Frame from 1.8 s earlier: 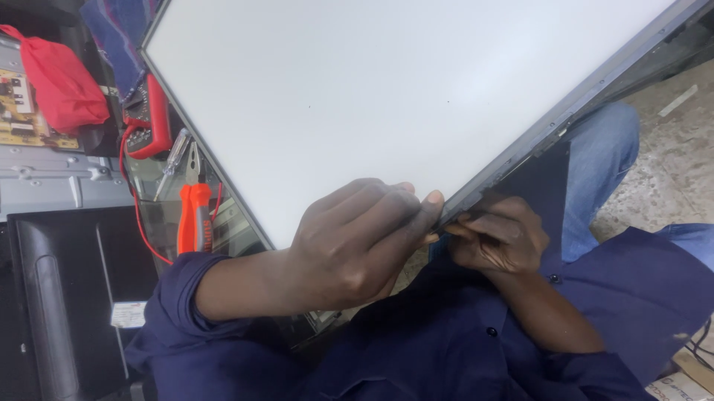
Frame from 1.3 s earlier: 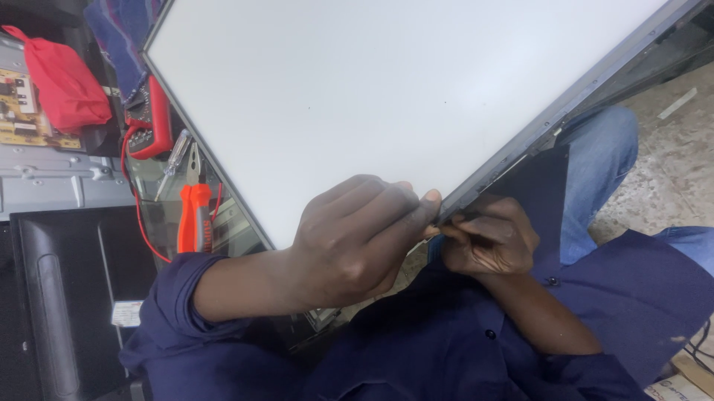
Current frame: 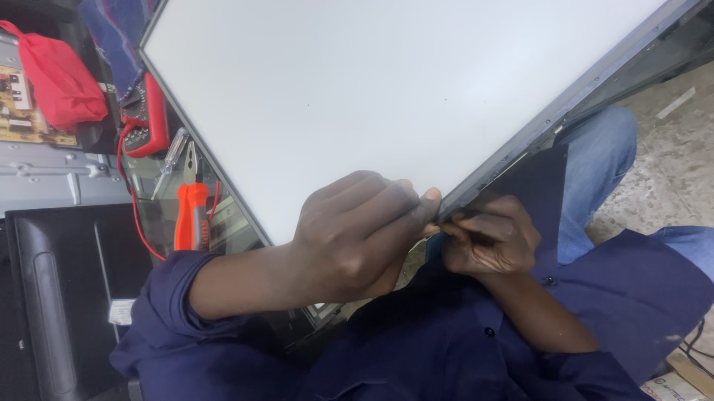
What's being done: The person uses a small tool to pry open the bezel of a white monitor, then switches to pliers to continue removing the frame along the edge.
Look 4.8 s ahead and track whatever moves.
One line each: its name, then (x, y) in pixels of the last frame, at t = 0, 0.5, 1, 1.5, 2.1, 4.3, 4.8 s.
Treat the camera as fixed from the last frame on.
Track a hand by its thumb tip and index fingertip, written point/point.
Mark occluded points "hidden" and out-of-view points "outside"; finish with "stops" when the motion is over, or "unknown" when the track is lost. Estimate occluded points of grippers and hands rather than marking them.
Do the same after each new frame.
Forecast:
orange-handled pliers: (193, 199) (193, 199) (193, 199) (193, 199) (193, 199) (164, 205) (122, 240)
small metal pry blade: (443, 224) (444, 223) (449, 224) (496, 208) (508, 194) hidden hidden
left hand: (423, 226)/(438, 195) (424, 226)/(438, 195) (426, 236)/(430, 195) (433, 239)/(429, 198) (418, 235)/(429, 205) (195, 226)/(156, 218) (178, 258)/(154, 252)
right hand: (454, 227)/(463, 220) (453, 227)/(463, 221) (452, 223)/(463, 219) (511, 211)/(513, 206) (506, 213)/(508, 209) unknown

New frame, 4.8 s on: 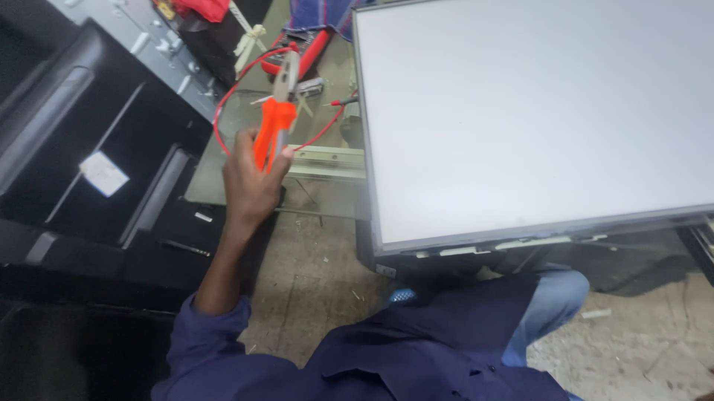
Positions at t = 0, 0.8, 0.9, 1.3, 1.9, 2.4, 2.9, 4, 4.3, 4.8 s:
orange-handled pliers: (278, 117) (602, 391) (632, 389) (555, 362) (561, 373) (599, 374) (573, 360) (615, 317) (624, 325) (647, 324)
left hand: (292, 159)/(267, 143) (533, 362)/(549, 345) (522, 305)/(534, 307) (488, 262)/(515, 265) (489, 262)/(511, 273) (492, 277)/(514, 285) (398, 319)/(402, 316) (459, 273)/(442, 256) (470, 278)/(457, 265) (464, 275)/(455, 265)

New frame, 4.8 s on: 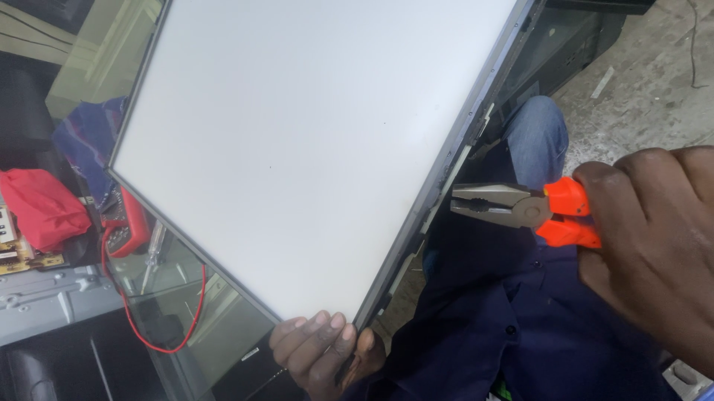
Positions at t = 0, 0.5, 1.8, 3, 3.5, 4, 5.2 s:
orange-handled pliers: (569, 214) (578, 209) (587, 208) (590, 207) (590, 205) (581, 207) (553, 211)
left hand: (367, 334)/(350, 335) (368, 336)/(350, 337) (367, 339)/(350, 338) (362, 343)/(347, 338) (358, 340)/(344, 338) (356, 338)/(343, 337) (352, 344)/(339, 337)
right hand: (527, 214)/(594, 185) (613, 209)/(599, 178) (612, 216)/(607, 184) (604, 219)/(598, 181) (603, 218)/(589, 178) (595, 217)/(579, 179) (570, 232)/(553, 192)

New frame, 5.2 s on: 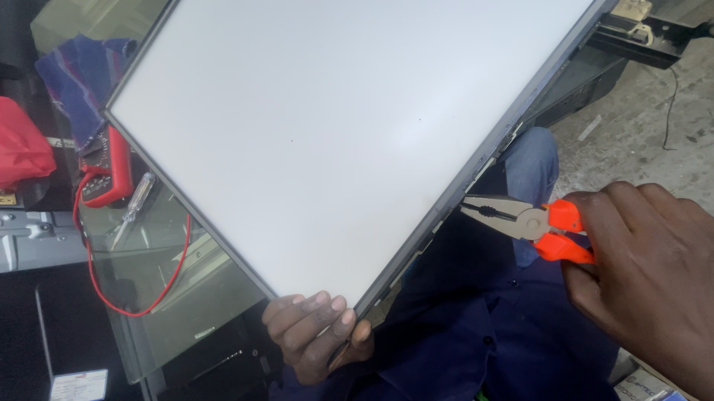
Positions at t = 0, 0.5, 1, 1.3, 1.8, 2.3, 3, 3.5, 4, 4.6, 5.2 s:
orange-handled pliers: (566, 232) (535, 273) (552, 299) (558, 301) (566, 294) (562, 296) (589, 292) (601, 296) (594, 303) (590, 296) (581, 294)
left hand: (362, 329)/(349, 320) (363, 326)/(348, 319) (358, 334)/(340, 325) (356, 331)/(343, 322) (353, 353)/(347, 342) (459, 381)/(462, 377) (418, 261)/(423, 243) (452, 270)/(419, 280) (429, 263)/(408, 296) (439, 298)/(419, 280) (394, 337)/(372, 312)
right hand: (578, 254)/(569, 214) (562, 319)/(504, 296) (561, 336)/(521, 279) (564, 343)/(522, 294) (573, 336)/(542, 292) (570, 346)/(571, 321) (613, 337)/(572, 312) (624, 342)/(582, 318) (616, 347)/(573, 322) (610, 341)/(571, 317) (600, 336)/(560, 314)

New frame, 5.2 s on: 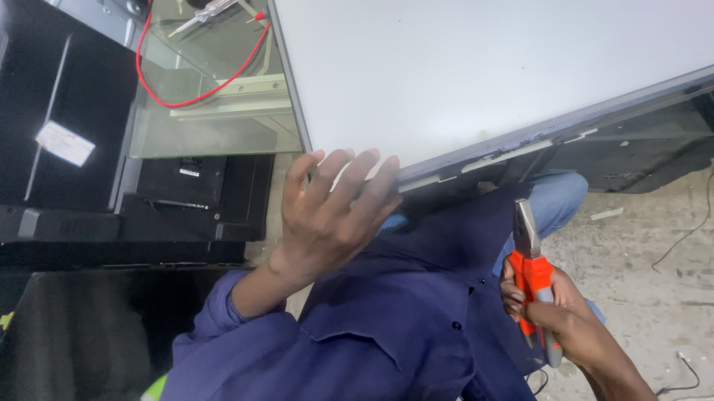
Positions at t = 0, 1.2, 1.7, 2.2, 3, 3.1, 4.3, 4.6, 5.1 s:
orange-handled pliers: (532, 278) (530, 258) (513, 265) (521, 264) (541, 254) (545, 251) (533, 226) (542, 230) (547, 231)
left hand: (399, 193)/(394, 165) (365, 155)/(381, 141) (359, 148)/(374, 140) (364, 142)/(376, 136) (395, 154)/(398, 138) (407, 166)/(399, 138) (412, 188)/(397, 144) (412, 190)/(396, 144) (454, 176)/(463, 144)
right hand: (525, 314)/(506, 285) (538, 308)/(506, 273) (505, 316)/(495, 279) (513, 306)/(501, 271) (534, 292)/(519, 262) (543, 289)/(533, 259) (494, 266)/(480, 187) (508, 273)/(485, 192) (514, 282)/(502, 210)

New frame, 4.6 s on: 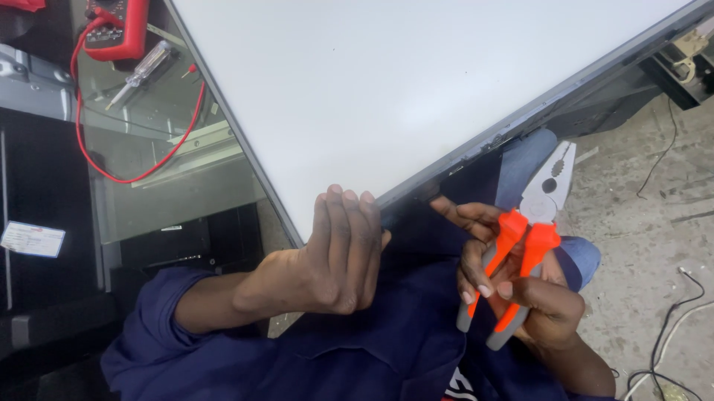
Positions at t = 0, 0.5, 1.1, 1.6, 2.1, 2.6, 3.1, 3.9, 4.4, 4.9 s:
orange-handled pliers: (524, 239) (530, 236) (530, 223) (518, 245) (529, 255) (522, 258) (503, 241) (514, 246) (512, 252) (502, 251)
small metal pry blade: hidden hidden (437, 198) (427, 193) hidden hidden hidden (432, 207) (424, 211) (422, 212)
left hand: (390, 235)/(363, 192) (427, 210)/(429, 175) (421, 187)/(427, 169) (420, 184)/(419, 165) (419, 175)/(413, 162) (416, 176)/(410, 163) (417, 178)/(413, 162) (437, 230)/(423, 175) (431, 234)/(414, 176) (432, 228)/(409, 174)
right hand: (503, 291)/(462, 209) (512, 293)/(482, 223) (495, 262)/(490, 222) (524, 285)/(490, 271) (538, 303)/(516, 277) (524, 310)/(517, 272) (506, 282)/(499, 257) (530, 297)/(501, 264) (525, 308)/(494, 271) (507, 301)/(491, 270)

